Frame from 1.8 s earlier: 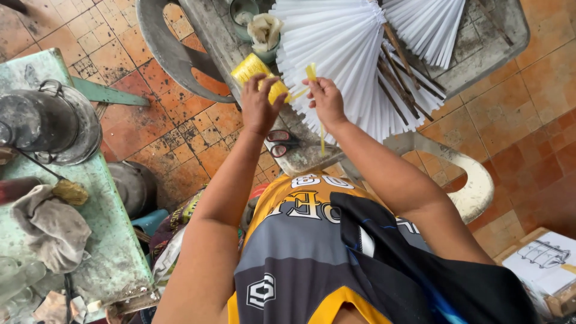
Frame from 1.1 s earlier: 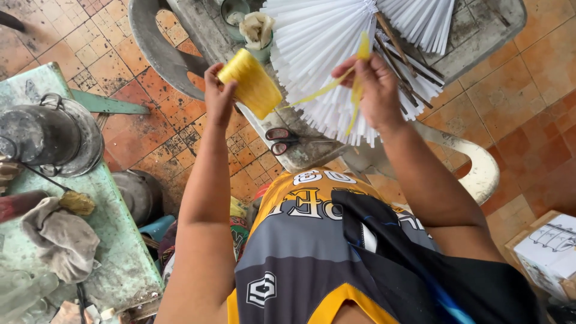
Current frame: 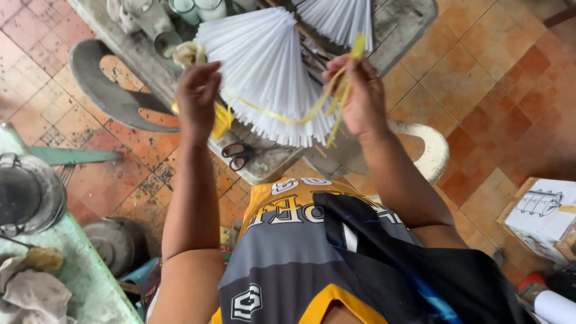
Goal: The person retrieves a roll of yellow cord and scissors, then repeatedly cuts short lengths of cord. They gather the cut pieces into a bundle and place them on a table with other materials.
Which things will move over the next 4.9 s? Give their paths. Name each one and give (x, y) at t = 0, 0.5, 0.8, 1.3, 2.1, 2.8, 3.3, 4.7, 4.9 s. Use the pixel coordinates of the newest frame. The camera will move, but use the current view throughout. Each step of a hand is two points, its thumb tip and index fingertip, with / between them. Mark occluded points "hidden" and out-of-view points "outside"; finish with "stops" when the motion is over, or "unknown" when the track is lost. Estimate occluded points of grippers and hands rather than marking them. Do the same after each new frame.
black-handled scissors: (249, 154) (249, 154) (249, 154) (249, 154) (249, 154) (249, 154) (249, 154) (304, 167) (330, 143)
bundle of yellow cord pieces: (347, 87) (364, 78) (371, 82) (372, 93) (354, 96) (360, 115) (366, 135) (394, 136) (399, 142)
left hand: (222, 77)/(221, 68) (352, 69)/(352, 65) (367, 74)/(364, 73) (368, 86)/(357, 75) (338, 85)/(339, 87) (359, 172)/(356, 177) (363, 190)/(359, 178) (322, 179)/(314, 152) (336, 169)/(333, 130)
right hand: (353, 64)/(339, 66) (375, 59)/(358, 49) (382, 65)/(365, 47) (379, 73)/(361, 66) (363, 109)/(373, 88) (350, 89)/(344, 96) (351, 76)/(344, 87) (371, 106)/(362, 122) (375, 118)/(365, 135)

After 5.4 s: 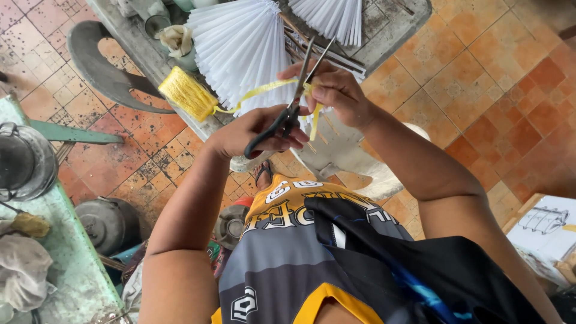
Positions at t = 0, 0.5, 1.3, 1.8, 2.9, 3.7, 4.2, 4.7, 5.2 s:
black-handled scissors: (292, 110) (272, 99) (256, 90) (268, 75) (239, 157) (188, 127) stops
bundle of yellow cord pieces: (314, 106) (299, 101) (302, 107) (306, 95) (317, 59) (300, 66) (295, 82) (287, 109) (312, 129)
left hand: (290, 151)/(309, 119) (276, 138)/(291, 100) (293, 98)/(277, 66) (293, 93)/(279, 77) (227, 165)/(235, 151) (292, 107)/(281, 52) (253, 91)/(255, 83) (268, 108)/(271, 104) (232, 125)/(230, 126)
right hand: (316, 90)/(313, 108) (295, 90)/(293, 105) (318, 81)/(312, 104) (324, 64)/(309, 65) (351, 15)/(333, 35) (312, 47)/(293, 65) (348, 56)/(338, 52) (287, 95)/(288, 69) (283, 116)/(287, 122)

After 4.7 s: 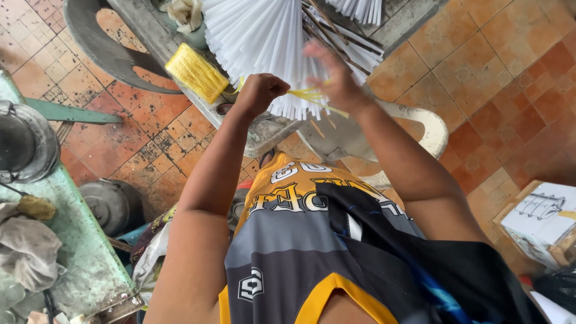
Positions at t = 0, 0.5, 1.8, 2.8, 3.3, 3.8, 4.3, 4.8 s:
black-handled scissors: (226, 110) (226, 110) (283, 160) (291, 126) (293, 117) (253, 136) (230, 123) (230, 123)
bundle of yellow cord pieces: (304, 94) (329, 115) (340, 119) (342, 121) (340, 121) (352, 108) (284, 79) (243, 73)
left hand: (285, 92)/(288, 87) (245, 109)/(242, 110) (293, 167)/(290, 153) (292, 138)/(297, 125) (298, 130)/(300, 108) (247, 146)/(246, 130) (231, 53)/(225, 51) (222, 59)/(225, 54)
right hand: (310, 79)/(310, 51) (300, 101)/(302, 106) (315, 100)/(308, 107) (317, 103)/(314, 110) (316, 101)/(318, 113) (344, 78)/(337, 79) (275, 37)/(268, 46) (228, 39)/(228, 44)

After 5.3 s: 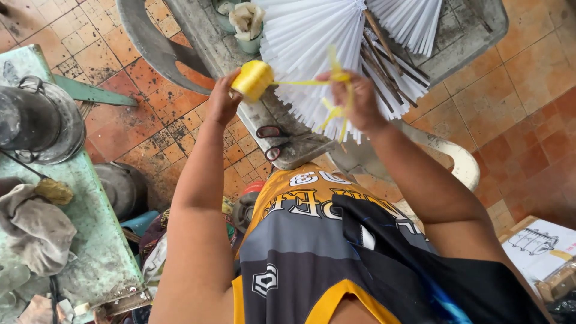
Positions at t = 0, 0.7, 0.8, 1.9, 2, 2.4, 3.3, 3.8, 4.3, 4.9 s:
bundle of yellow cord pieces: (339, 95) (403, 98) (403, 98) (395, 93) (396, 89) (382, 91) (365, 102) (382, 118) (376, 145) (382, 143)
left hand: (245, 90)/(245, 71) (274, 69)/(279, 60) (332, 77)/(335, 59) (383, 99)/(379, 88) (389, 104)/(372, 71) (361, 113)/(362, 105) (331, 109)/(334, 102) (336, 125)/(345, 120) (288, 136)/(286, 132) (281, 145)/(279, 146)
right hand: (332, 75)/(321, 75) (412, 62)/(391, 56) (410, 66)/(389, 61) (415, 73)/(390, 81) (417, 73)/(391, 83) (426, 55)/(404, 65) (441, 82)/(422, 73) (338, 127)/(340, 102) (350, 120)/(346, 125) (358, 112)/(350, 117)

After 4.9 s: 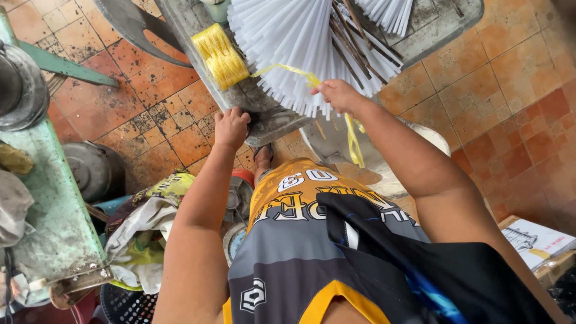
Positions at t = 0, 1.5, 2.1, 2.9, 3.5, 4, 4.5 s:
roll of yellow cord: (220, 56) (220, 56) (220, 56) (212, 41) (204, 41) (213, 43) (213, 43)
black-handled scissors: (251, 120) (297, 91) (263, 115) (235, 107) (235, 107) (235, 107) hidden
bundle of yellow cord pieces: (344, 117) (343, 123) (353, 113) (269, 65) (235, 61) (267, 60) (269, 69)
left hand: (248, 120)/(246, 122) (289, 114)/(304, 93) (262, 125)/(276, 108) (215, 57)/(203, 45) (219, 57)/(209, 48) (255, 39)/(250, 31) (266, 46)/(255, 34)
right hand: (320, 84)/(313, 90) (320, 87)/(312, 94) (342, 72)/(332, 76) (239, 33)/(248, 39) (216, 35)/(222, 34) (267, 25)/(258, 29) (267, 39)/(258, 44)

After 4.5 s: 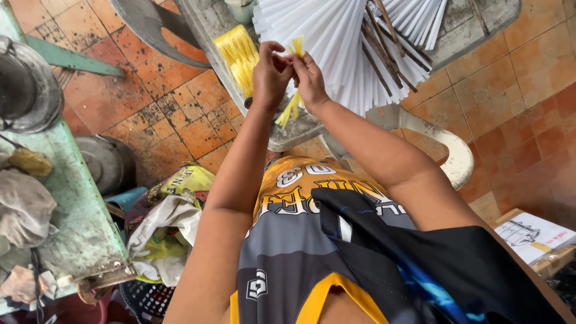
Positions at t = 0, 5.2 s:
left hand: (293, 63)/(283, 51) (275, 79)/(272, 54)

